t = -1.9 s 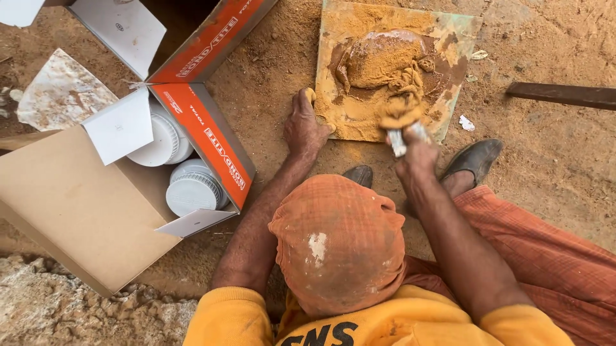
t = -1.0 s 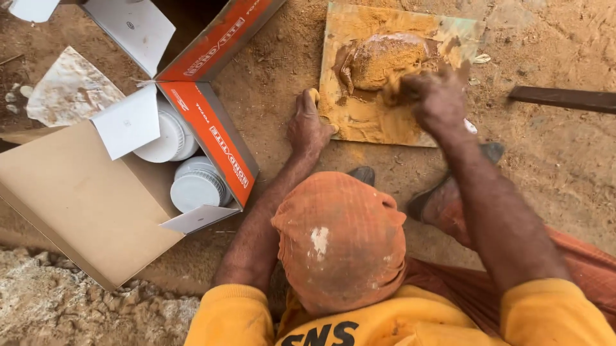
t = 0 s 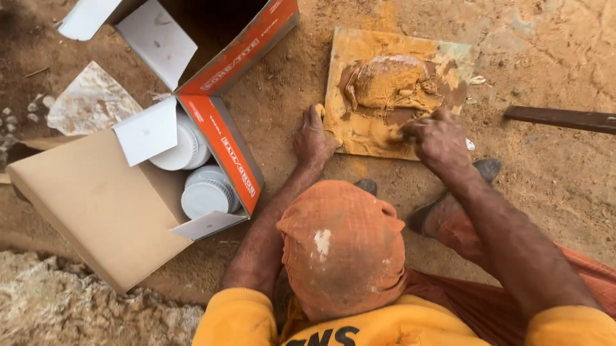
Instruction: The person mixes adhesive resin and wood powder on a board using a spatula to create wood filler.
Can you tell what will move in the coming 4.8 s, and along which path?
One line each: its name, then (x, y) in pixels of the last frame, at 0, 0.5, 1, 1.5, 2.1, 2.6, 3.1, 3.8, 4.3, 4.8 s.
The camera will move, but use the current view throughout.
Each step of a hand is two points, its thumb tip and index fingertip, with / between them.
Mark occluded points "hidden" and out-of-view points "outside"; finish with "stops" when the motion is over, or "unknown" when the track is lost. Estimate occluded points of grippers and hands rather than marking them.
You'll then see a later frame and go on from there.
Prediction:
flat metal spatula: (408, 134) (424, 116) (423, 123) (409, 168) (403, 133) (405, 133) (406, 128) (397, 128) (405, 144) (459, 137)
right hand: (409, 129)/(402, 129) (431, 118)/(427, 113) (426, 135)/(422, 129) (412, 164)/(412, 160) (403, 130)/(417, 124) (413, 137)/(388, 115) (417, 140)/(402, 133) (401, 130)/(389, 128) (411, 159)/(403, 134) (456, 133)/(456, 127)

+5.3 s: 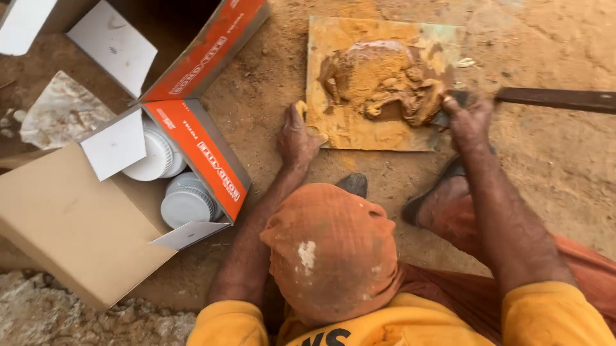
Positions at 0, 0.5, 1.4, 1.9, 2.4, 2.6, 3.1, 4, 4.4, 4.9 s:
flat metal spatula: (446, 108) (392, 95) (395, 107) (390, 105) (402, 106) (420, 99) (387, 112) (385, 107) (400, 94) (424, 116)
right hand: (444, 95)/(456, 88) (401, 88)/(399, 80) (411, 120)/(393, 117) (402, 113)/(389, 108) (415, 113)/(393, 117) (429, 108)/(429, 98) (393, 114)/(385, 104) (399, 113)/(382, 104) (405, 116)/(395, 105) (428, 114)/(429, 105)

